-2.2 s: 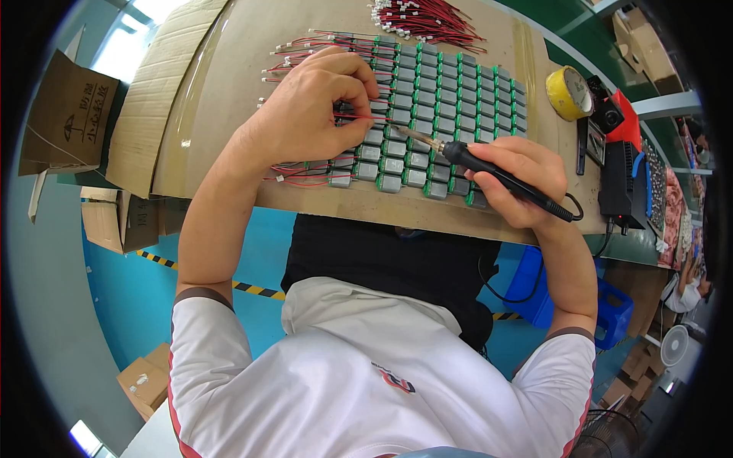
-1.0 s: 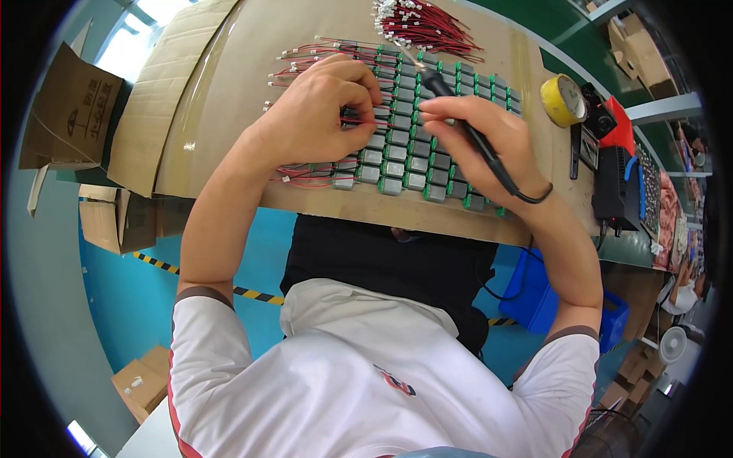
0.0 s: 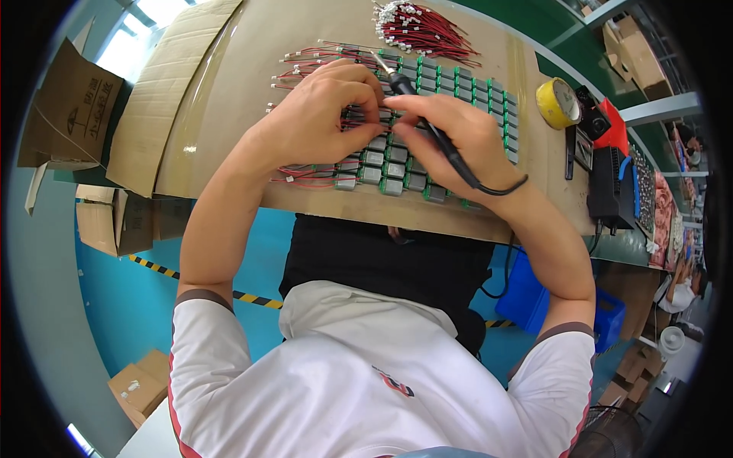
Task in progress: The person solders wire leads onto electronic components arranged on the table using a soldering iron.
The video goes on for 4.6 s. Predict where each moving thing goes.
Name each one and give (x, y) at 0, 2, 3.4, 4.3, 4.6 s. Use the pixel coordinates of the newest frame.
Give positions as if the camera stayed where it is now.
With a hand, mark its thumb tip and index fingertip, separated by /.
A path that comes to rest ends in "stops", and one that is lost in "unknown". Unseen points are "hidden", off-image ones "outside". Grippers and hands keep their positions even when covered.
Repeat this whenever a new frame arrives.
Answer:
black soldering iron: (425, 116) (475, 179) (493, 40) (458, 123) (471, 115)
red and black wire lead: hidden hidden (448, 31) (382, 119) (372, 120)
left hand: (365, 131)/(364, 121) (359, 138)/(355, 131) (367, 140)/(362, 137) (391, 133)/(399, 104) (402, 132)/(406, 122)
right hand: (408, 127)/(396, 101) (474, 192)/(470, 163) (468, 37)/(464, 21) (443, 130)/(434, 114) (437, 141)/(443, 106)

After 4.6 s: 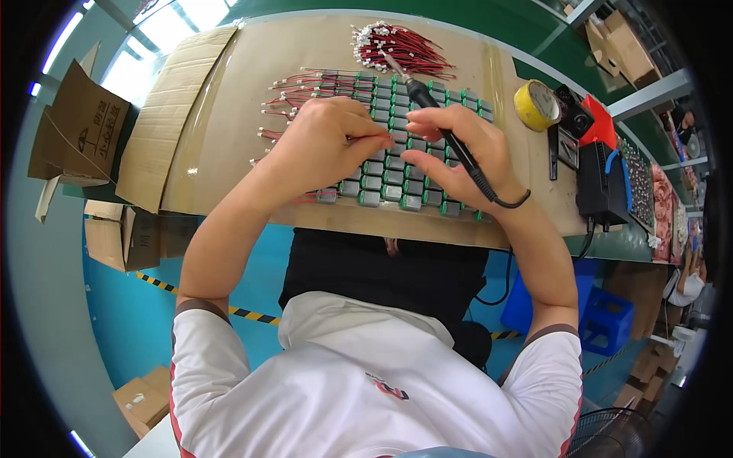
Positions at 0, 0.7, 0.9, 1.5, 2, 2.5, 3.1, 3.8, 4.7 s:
black soldering iron: (441, 125) (462, 133) (462, 167) (451, 186) (451, 186) (450, 185) (449, 186) (458, 156) (391, 140)
red and black wire lead: (353, 137) (323, 136) (327, 150) (329, 157) stops
left hand: (380, 147)/(384, 137) (348, 141)/(347, 136) (343, 152)/(339, 148) (342, 160)/(339, 152) (341, 159)/(340, 152) (342, 159)/(339, 152) (342, 159)/(339, 152) (341, 159)/(339, 154) (345, 160)/(345, 150)
right hand: (412, 153)/(412, 119) (439, 152)/(439, 108) (452, 182)/(450, 147) (446, 197)/(440, 167) (444, 197)/(438, 168) (445, 198)/(440, 167) (444, 198)/(439, 169) (451, 168)/(446, 140) (378, 158)/(360, 134)

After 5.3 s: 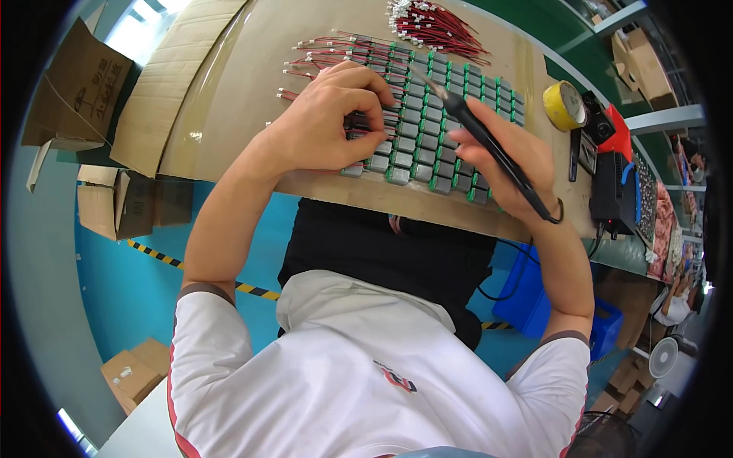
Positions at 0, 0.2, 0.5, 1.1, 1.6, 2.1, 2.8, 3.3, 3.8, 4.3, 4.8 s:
black soldering iron: (480, 134) (490, 176) (478, 187) (475, 189) (475, 190) (519, 117) (485, 38) (518, 42) (518, 85) (460, 135) (492, 156)
red and black wire lead: hidden hidden hidden hidden hidden hidden (446, 26) (470, 23) (454, 67) (382, 136) (356, 144)
left hand: (368, 136)/(365, 129) (366, 138)/(364, 132) (363, 142)/(362, 134) (364, 142)/(363, 134) (363, 142)/(362, 135) (365, 142)/(363, 135) (369, 146)/(365, 141) (370, 144)/(366, 139) (372, 141)/(368, 129) (405, 149)/(408, 134) (375, 154)/(374, 146)
right hand: (458, 151)/(463, 103) (479, 190)/(481, 155) (471, 199)/(473, 167) (467, 199)/(468, 170) (468, 202)/(471, 171) (509, 128)/(510, 92) (467, 36)/(462, 19) (491, 35)/(492, 19) (488, 89)/(493, 65) (434, 153)/(434, 128) (474, 174)/(477, 129)

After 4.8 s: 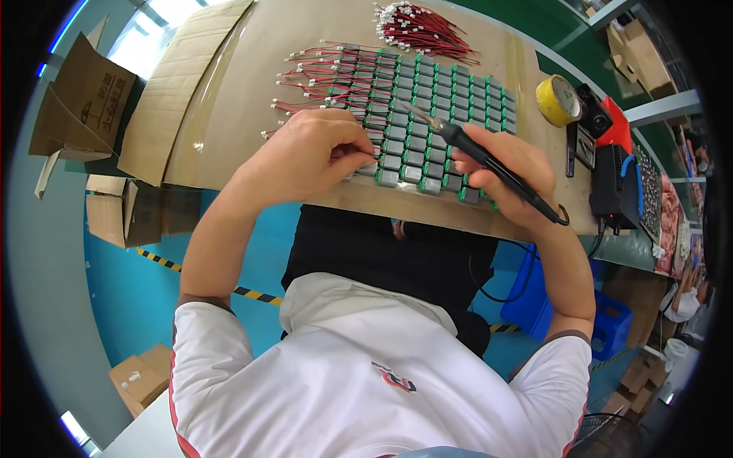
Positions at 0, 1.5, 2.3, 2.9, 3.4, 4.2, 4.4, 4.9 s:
black soldering iron: (479, 155) (467, 188) (470, 185) (471, 184) (471, 184) (470, 190) (468, 195) (465, 198)
right hand: (463, 174)/(462, 128) (461, 199)/(459, 171) (463, 200)/(461, 167) (463, 198)/(461, 165) (463, 197)/(462, 164) (465, 201)/(463, 170) (463, 207)/(461, 176) (460, 209)/(457, 179)

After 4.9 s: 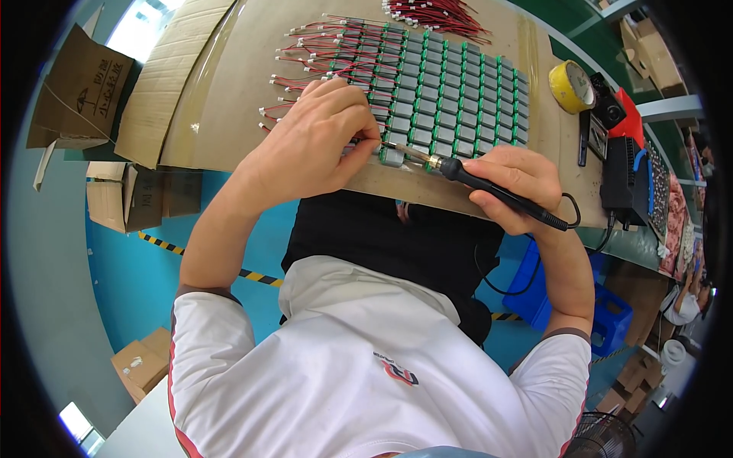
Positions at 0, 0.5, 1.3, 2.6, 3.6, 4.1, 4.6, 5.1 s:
black soldering iron: (475, 181) (476, 182) (489, 157) (522, 32) (488, 113) (493, 119) (479, 181) (476, 183)
red and black wire lead: hidden hidden hidden (460, 22) (398, 144) (345, 131) (342, 148) (342, 149)
left hand: (367, 142)/(365, 134) (367, 142)/(366, 135) (369, 141)/(366, 136) (370, 143)/(369, 136) (421, 146)/(431, 134) (383, 132)/(383, 122) (357, 149)/(351, 143) (356, 150)/(351, 145)
right hand: (470, 193)/(468, 161) (470, 193)/(468, 161) (482, 172)/(478, 137) (490, 40)/(491, 11) (448, 145)/(456, 107) (473, 142)/(468, 90) (470, 191)/(470, 159) (470, 192)/(468, 164)

